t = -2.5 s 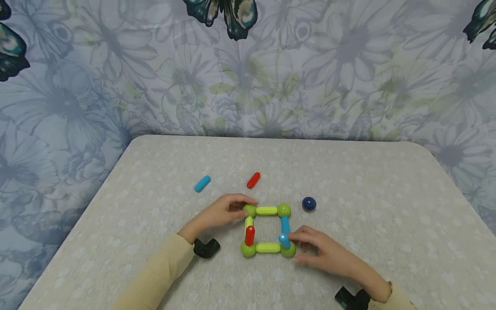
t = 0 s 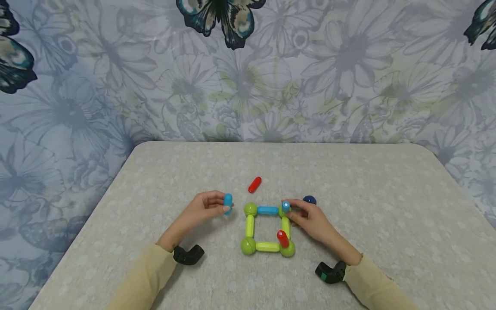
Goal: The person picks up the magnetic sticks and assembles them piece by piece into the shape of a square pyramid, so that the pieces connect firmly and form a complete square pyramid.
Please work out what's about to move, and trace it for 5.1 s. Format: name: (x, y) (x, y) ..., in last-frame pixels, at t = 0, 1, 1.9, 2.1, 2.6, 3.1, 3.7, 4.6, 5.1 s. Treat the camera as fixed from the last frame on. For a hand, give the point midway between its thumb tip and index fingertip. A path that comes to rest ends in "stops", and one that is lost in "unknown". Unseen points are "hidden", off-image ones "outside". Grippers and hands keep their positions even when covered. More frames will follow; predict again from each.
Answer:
light blue magnetic stick: (228, 204) (250, 233) (247, 237) (252, 244) (278, 240) (290, 238) stops
red magnetic stick: (255, 184) (255, 184) (255, 184) (255, 184) (255, 184) (255, 184) (252, 186) (256, 226) (259, 231)
light blue magnetic stick: (286, 208) (286, 208) (282, 209) (276, 205) (263, 197) (261, 201) stops
red magnetic stick: (283, 239) (283, 239) (283, 240) (287, 236) (291, 211) (292, 206) stops
left hand: (223, 203) (241, 226) (245, 211) (239, 219) (240, 232) (238, 203) (248, 184) (250, 221) (255, 229)
right hand: (278, 208) (279, 208) (277, 248) (280, 240) (284, 213) (286, 207) stops

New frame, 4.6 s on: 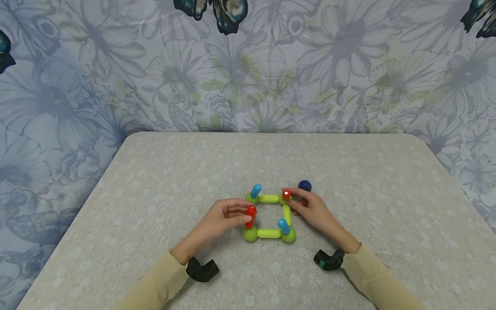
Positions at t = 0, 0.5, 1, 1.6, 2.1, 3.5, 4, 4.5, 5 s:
dark blue magnetic ball: (305, 187) (305, 187) (305, 187) (305, 187) (305, 187) (305, 187) (308, 185) (297, 186) (277, 184)
light blue magnetic stick: (255, 191) (255, 191) (255, 191) (255, 191) (255, 191) (258, 201) stops
red magnetic stick: (286, 195) (286, 195) (286, 195) (286, 195) (286, 195) (278, 202) stops
left hand: (245, 212) (249, 219) (249, 219) (254, 216) (254, 216) (252, 202) stops
right hand: (279, 196) (281, 195) (274, 227) (272, 218) (271, 219) (270, 201) (290, 188) (296, 183) (277, 188)

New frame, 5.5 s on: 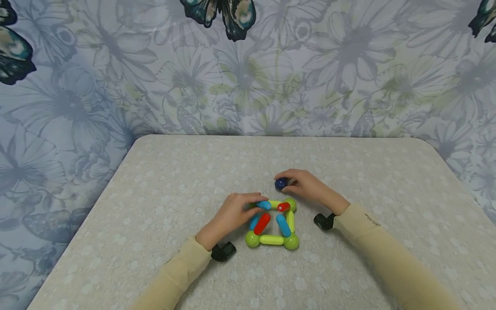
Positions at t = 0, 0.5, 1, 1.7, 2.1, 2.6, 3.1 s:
dark blue magnetic ball: (281, 184) (283, 187) (276, 199) (273, 211) stops
left hand: (259, 205) (259, 205) (259, 205) (259, 207) (259, 208) (261, 215) unknown
right hand: (273, 185) (275, 187) (269, 199) (267, 212) (274, 208) (273, 210) (275, 218)

